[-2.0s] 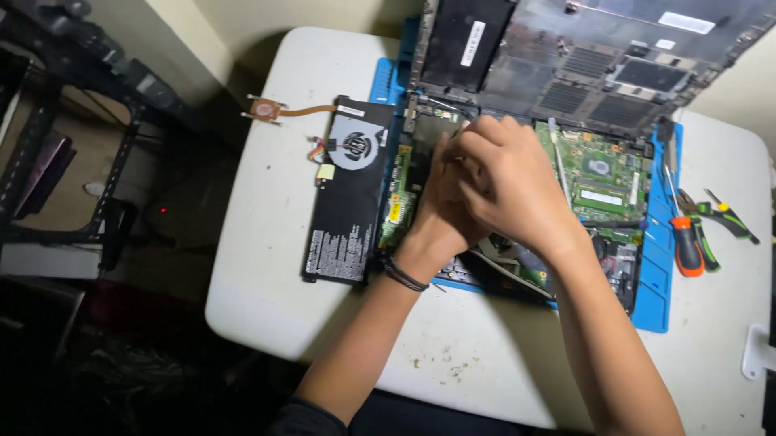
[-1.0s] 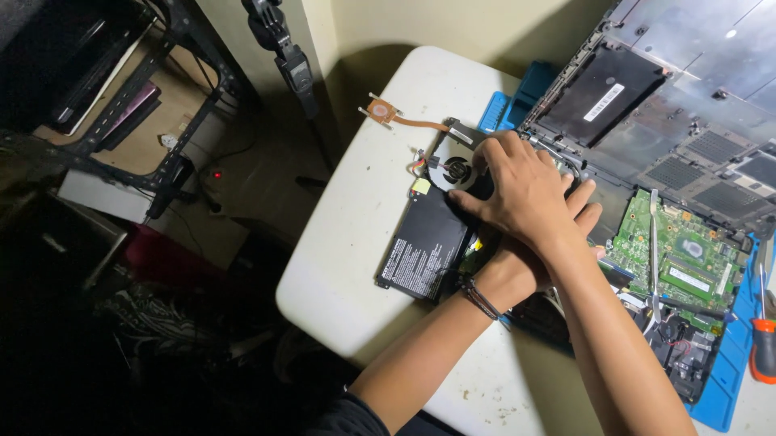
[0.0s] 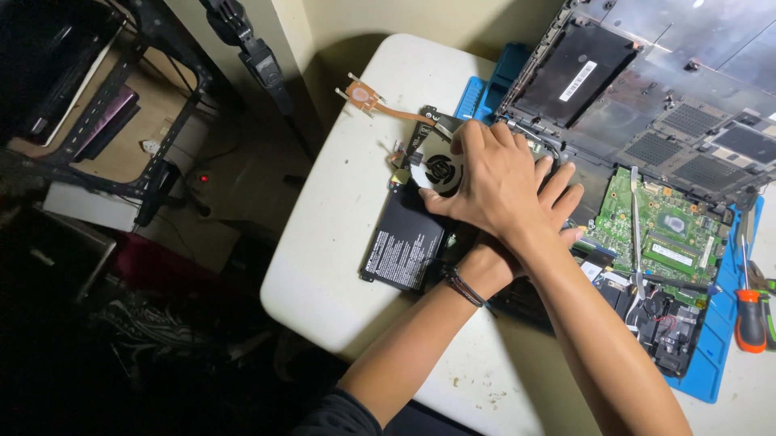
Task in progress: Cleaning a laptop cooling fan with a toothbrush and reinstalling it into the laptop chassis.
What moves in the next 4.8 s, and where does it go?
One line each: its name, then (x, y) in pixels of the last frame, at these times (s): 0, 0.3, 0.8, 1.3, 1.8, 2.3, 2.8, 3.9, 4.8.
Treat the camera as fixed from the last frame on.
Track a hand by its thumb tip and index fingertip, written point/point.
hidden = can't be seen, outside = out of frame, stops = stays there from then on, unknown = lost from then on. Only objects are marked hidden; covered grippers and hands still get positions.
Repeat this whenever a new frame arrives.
laptop cooling fan with copper heat pipe: (436, 165) (452, 175) (615, 225) (612, 228) (608, 215) (630, 234) (628, 235) (652, 233) (640, 208)
left hand: (578, 235)/(577, 189) (575, 230)/(579, 181) (590, 232)/(609, 194) (569, 191)/(605, 165) (576, 182)/(606, 153) (601, 202)/(632, 178) (612, 210)/(626, 174) (631, 236)/(653, 179) (627, 224)/(618, 148)
right hand: (430, 195)/(460, 152) (447, 211)/(476, 166) (586, 259)/(656, 231) (564, 263)/(624, 231) (688, 246)/(687, 249) (660, 220)/(636, 211) (657, 219)/(637, 212) (626, 236)/(633, 226) (646, 272)/(643, 267)

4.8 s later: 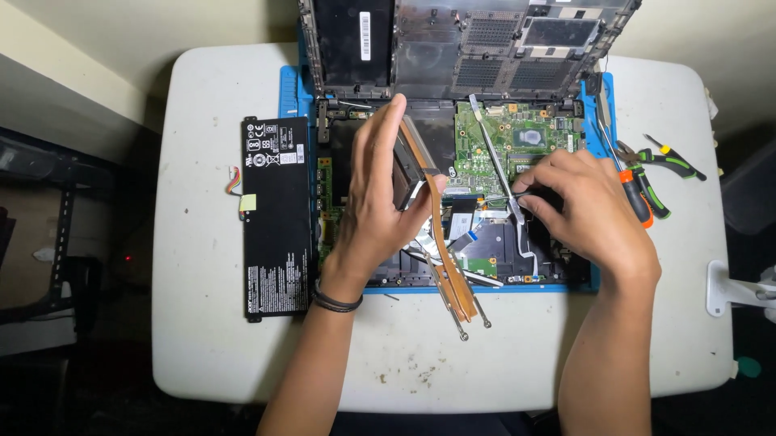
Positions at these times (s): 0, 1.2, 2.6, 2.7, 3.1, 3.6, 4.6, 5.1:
laptop cooling fan with copper heat pipe: (412, 173) (407, 165) (384, 158) (371, 155) (360, 154) (365, 158) (387, 166) (390, 167)
white and gray toothbrush: (473, 275) (473, 275) (473, 275) (473, 275) (427, 255) (519, 168) (471, 174) (458, 170)
metal pry tool: (496, 159) (496, 159) (464, 163) (459, 167) (450, 180) stops
left hand: (443, 180)/(401, 103) (435, 179)/(395, 102) (423, 155)/(361, 105) (411, 151)/(339, 106) (411, 165)/(325, 106) (420, 175)/(336, 106) (431, 179)/(355, 103) (431, 176)/(354, 105)
right hand: (523, 199)/(520, 195) (544, 199)/(528, 197) (471, 195)/(467, 207) (473, 216)/(467, 227) (485, 254)/(461, 257) (528, 192)/(543, 185) (511, 168)/(502, 181) (499, 178)/(488, 188)

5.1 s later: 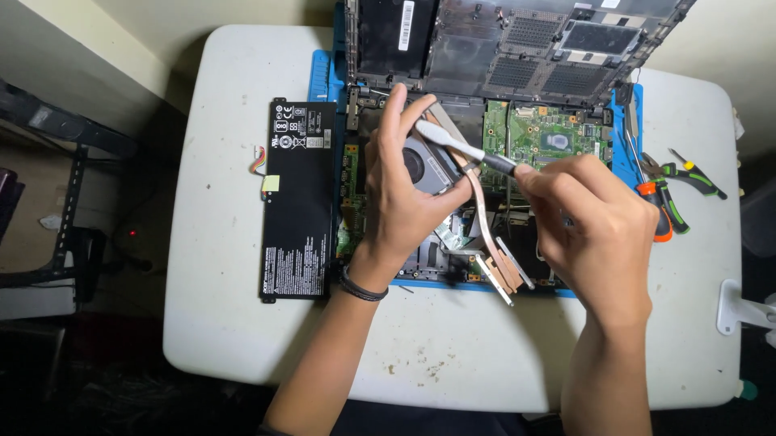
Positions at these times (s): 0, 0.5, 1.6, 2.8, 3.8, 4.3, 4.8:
laptop cooling fan with copper heat pipe: (427, 157) (416, 156) (411, 154) (404, 149) (420, 149) (449, 154) (443, 184)
white and gray toothbrush: (500, 165) (493, 179) (466, 176) (468, 171) (542, 155) (529, 177) (555, 160)
left hand: (465, 170)/(401, 92) (460, 157)/(379, 95) (464, 153)/(377, 103) (461, 147)/(357, 97) (469, 179)/(412, 89) (449, 191)/(443, 124) (429, 167)/(451, 151)
right hand: (536, 177)/(526, 186) (519, 198)/(532, 213) (494, 199)/(491, 204) (499, 191)/(498, 198) (578, 168)/(577, 181) (565, 182)/(562, 198) (578, 165)/(587, 187)

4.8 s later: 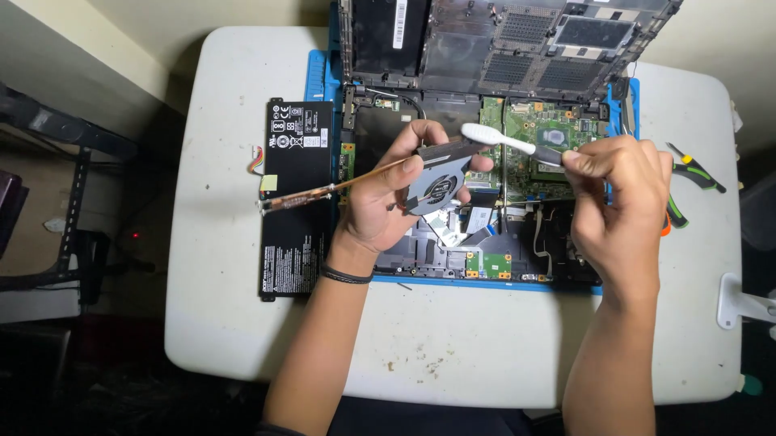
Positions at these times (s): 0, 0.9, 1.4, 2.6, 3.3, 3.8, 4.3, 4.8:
laptop cooling fan with copper heat pipe: (435, 180) (436, 199) (434, 195) (438, 195) (433, 194) (423, 187) (429, 182) (429, 182)
white and gray toothbrush: (548, 155) (535, 177) (534, 166) (552, 170) (541, 170) (572, 166) (579, 156) (524, 155)
left hand: (421, 163)/(442, 148) (415, 183)/(442, 175) (417, 180)/(449, 169) (418, 178)/(444, 166) (407, 175)/(435, 164) (391, 167)/(420, 157) (400, 145)/(430, 145) (403, 161)/(464, 104)
right hand: (571, 160)/(580, 181) (559, 169)/(573, 195) (577, 159)/(570, 186) (597, 173)/(595, 197) (584, 173)/(580, 192) (600, 160)/(610, 191) (606, 152)/(613, 182) (562, 160)/(557, 182)

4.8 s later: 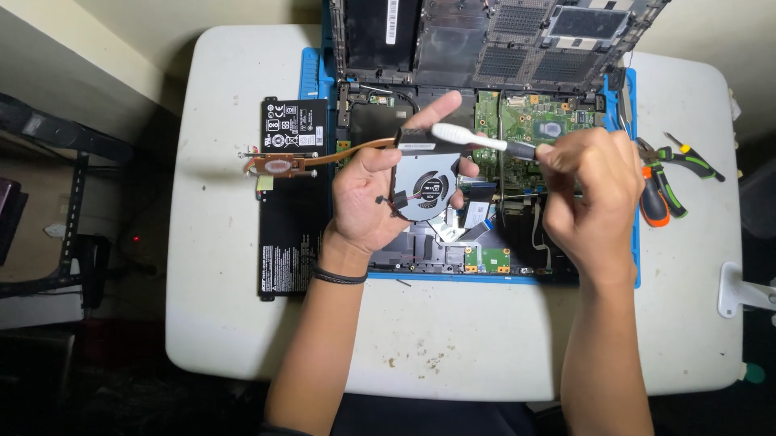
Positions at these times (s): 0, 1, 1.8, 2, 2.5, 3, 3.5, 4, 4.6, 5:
laptop cooling fan with copper heat pipe: (424, 179) (429, 180) (433, 174) (434, 161) (446, 178) (431, 172) (423, 175) (426, 160) (451, 144) (445, 145)
white and gray toothbrush: (520, 149) (506, 150) (516, 146) (519, 156) (543, 139) (518, 160) (513, 175) (513, 146) (532, 133) (494, 146)
left hand: (398, 158)/(458, 99) (408, 170)/(440, 108) (423, 144)/(441, 120) (420, 142)/(429, 133) (437, 151)/(456, 138) (420, 138)/(433, 129) (417, 137)/(423, 118) (403, 126)/(403, 115) (427, 141)/(409, 108) (443, 143)/(426, 102)
right hand: (558, 154)/(554, 176) (535, 153)/(536, 171) (543, 148)/(540, 167) (553, 155)/(556, 181) (576, 150)/(575, 167) (550, 157)/(557, 183) (546, 173)/(548, 192) (553, 149)/(550, 167) (578, 150)/(561, 153) (527, 149)/(524, 168)

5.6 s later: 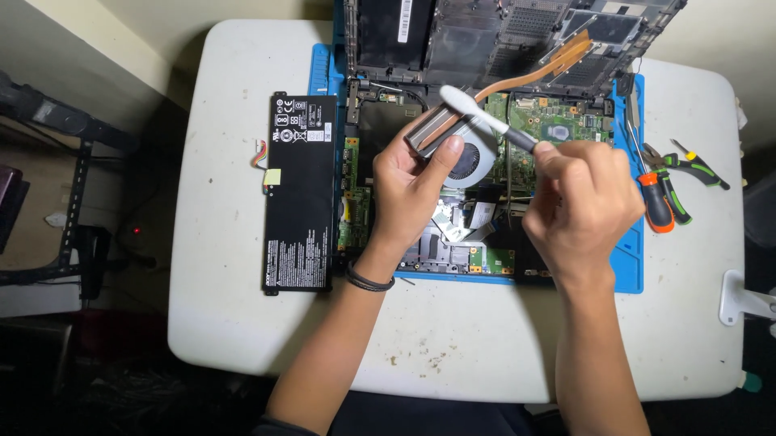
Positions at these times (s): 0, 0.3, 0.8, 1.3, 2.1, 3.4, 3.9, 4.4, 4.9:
laptop cooling fan with copper heat pipe: (458, 147) (458, 143) (445, 136) (459, 149) (456, 172) (447, 164) (442, 156) stops
white and gray toothbrush: (520, 139) (539, 133) (533, 146) (523, 167) (528, 167) (532, 167) (551, 165) stops
left hand: (457, 140)/(450, 107) (456, 141)/(449, 104) (447, 141)/(444, 115) (452, 158)/(476, 134) (475, 171)/(488, 152) (464, 162)/(478, 146) (457, 164)/(473, 146) (454, 157)/(469, 144) (453, 158)/(468, 143)
right hand: (556, 149)/(548, 164) (575, 144)/(568, 158) (571, 160)/(566, 164) (575, 170)/(558, 175) (582, 175)/(562, 177) (583, 179)/(570, 182) (596, 171)/(589, 181) (593, 161)/(597, 181) (590, 159)/(597, 183)

